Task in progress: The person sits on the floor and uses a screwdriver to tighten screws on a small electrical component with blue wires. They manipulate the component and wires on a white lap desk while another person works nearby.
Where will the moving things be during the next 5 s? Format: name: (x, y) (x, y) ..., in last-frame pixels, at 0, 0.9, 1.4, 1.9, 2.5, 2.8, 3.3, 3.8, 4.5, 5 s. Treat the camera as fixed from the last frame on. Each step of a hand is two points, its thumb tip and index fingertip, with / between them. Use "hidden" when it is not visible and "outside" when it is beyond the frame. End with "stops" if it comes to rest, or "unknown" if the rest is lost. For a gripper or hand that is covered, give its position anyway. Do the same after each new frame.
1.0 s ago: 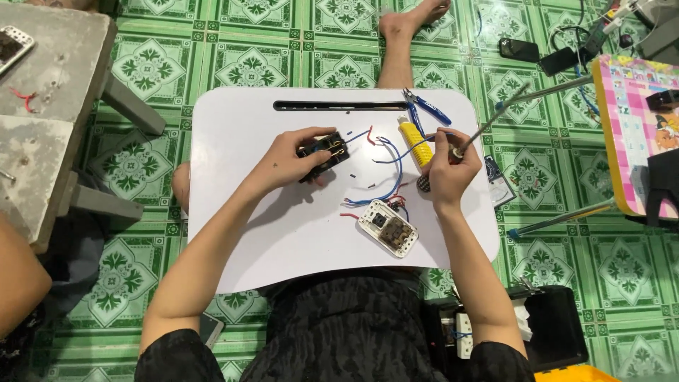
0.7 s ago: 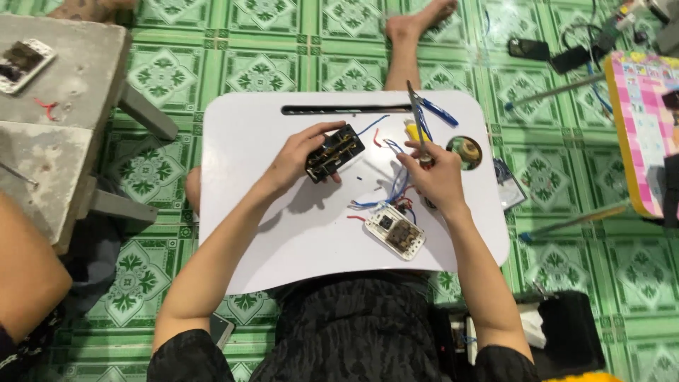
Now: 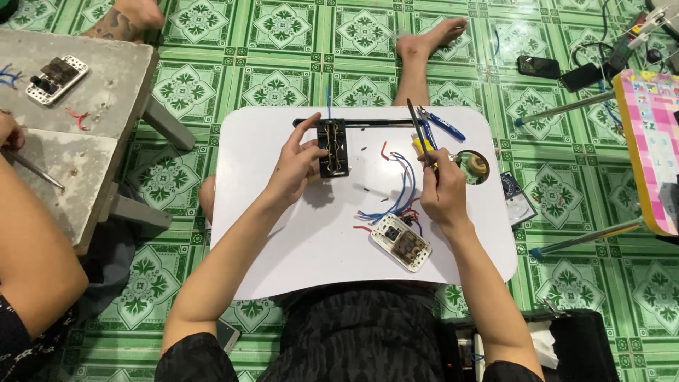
black socket module with blue wire: (333, 147) (325, 133) (325, 142) (328, 146) (330, 147) (329, 146) (327, 146) (318, 142) (312, 132) (314, 129)
long screwdriver: (422, 143) (381, 175) (392, 171) (392, 165) (392, 166) (391, 165) (396, 162) (379, 167) (370, 176) (374, 182)
left hand: (322, 153)/(319, 115) (334, 152)/(306, 126) (339, 159)/(314, 133) (343, 163)/(325, 126) (343, 164)/(332, 129) (345, 162)/(332, 131) (343, 161)/(331, 132) (339, 156)/(323, 128) (324, 146)/(303, 121) (325, 143)/(300, 118)
right hand: (429, 169)/(420, 160) (395, 194)/(387, 178) (400, 190)/(392, 173) (401, 183)/(396, 171) (400, 184)/(395, 169) (400, 183)/(394, 169) (399, 178)/(398, 161) (388, 183)/(378, 160) (391, 202)/(374, 175) (390, 198)/(371, 173)

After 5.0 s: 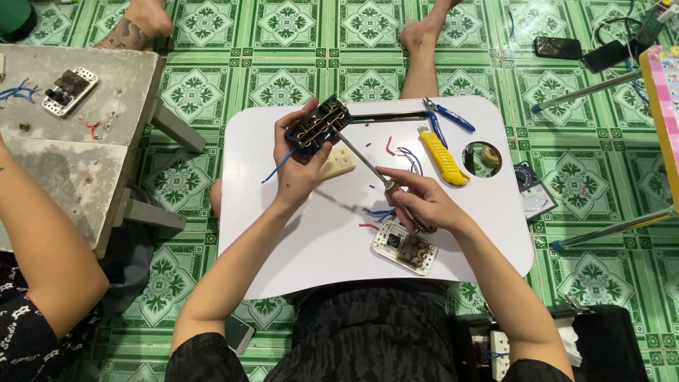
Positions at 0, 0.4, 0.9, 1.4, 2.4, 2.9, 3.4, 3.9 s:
black socket module with blue wire: (317, 127) (319, 130) (318, 134) (327, 121) (326, 141) (321, 148) (324, 151) (328, 152)
long screwdriver: (382, 178) (383, 179) (383, 167) (387, 166) (400, 170) stops
left hand: (329, 141)/(303, 117) (332, 142)/(306, 125) (331, 144)/(306, 130) (325, 145)/(311, 98) (310, 125)/(339, 112) (310, 129)/(342, 140) (309, 127)/(346, 125) (316, 131)/(346, 123)
right hand: (399, 195)/(379, 169) (398, 195)/(378, 168) (395, 183)/(383, 163) (403, 193)/(388, 170) (414, 186)/(408, 168) (414, 186)/(401, 168) (417, 173)/(400, 165) (416, 179)/(411, 166)

